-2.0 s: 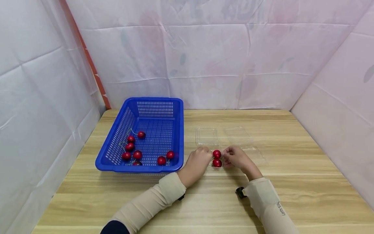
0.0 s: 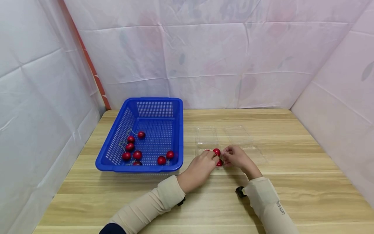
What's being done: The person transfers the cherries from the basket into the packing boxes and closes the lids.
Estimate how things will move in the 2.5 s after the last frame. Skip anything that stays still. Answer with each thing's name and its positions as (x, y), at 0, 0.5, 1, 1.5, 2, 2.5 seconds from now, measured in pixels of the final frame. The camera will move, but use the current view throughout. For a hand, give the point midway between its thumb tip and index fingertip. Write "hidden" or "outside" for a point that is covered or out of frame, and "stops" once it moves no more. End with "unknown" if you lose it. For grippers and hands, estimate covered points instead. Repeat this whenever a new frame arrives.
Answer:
left hand: (220, 164) (223, 169) (222, 170) (221, 179) (207, 185) (195, 175)

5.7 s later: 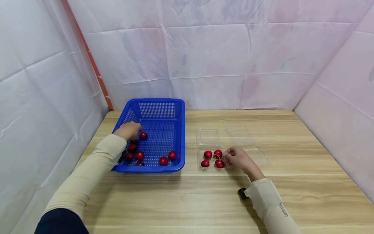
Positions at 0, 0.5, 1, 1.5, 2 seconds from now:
pair of red cherries: (139, 137) (139, 138) (141, 139) (145, 139) (152, 139)
left hand: (142, 134) (141, 134) (139, 134) (146, 139) (149, 139)

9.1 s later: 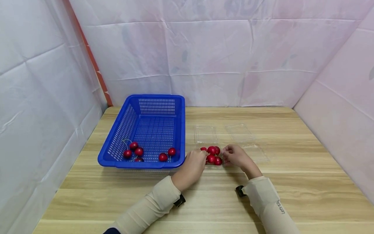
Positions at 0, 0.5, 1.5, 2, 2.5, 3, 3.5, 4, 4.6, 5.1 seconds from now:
left hand: (211, 160) (208, 157) (223, 167) (222, 167) unknown
right hand: (229, 154) (228, 154) (228, 154) (228, 154) (228, 154) (228, 154) (228, 154) (234, 144) (230, 134) (224, 135)

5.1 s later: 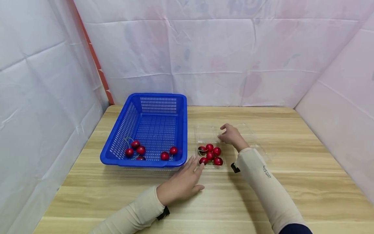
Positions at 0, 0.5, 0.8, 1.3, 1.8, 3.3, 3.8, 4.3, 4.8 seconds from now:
left hand: (210, 177) (210, 177) (209, 177) (209, 175) (209, 175) (213, 171) stops
right hand: (226, 134) (225, 134) (225, 130) (224, 123) (217, 147) (219, 157) (232, 162) (231, 169) (230, 168)

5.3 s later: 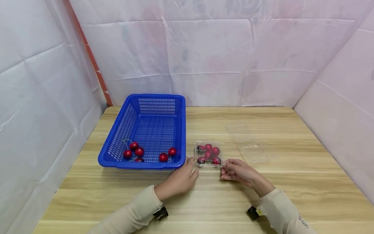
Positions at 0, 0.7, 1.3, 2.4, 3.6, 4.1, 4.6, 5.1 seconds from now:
left hand: (203, 165) (203, 168) (203, 167) (204, 168) (211, 201) (210, 204) stops
right hand: (230, 169) (230, 171) (230, 171) (229, 171) (262, 146) (266, 151) stops

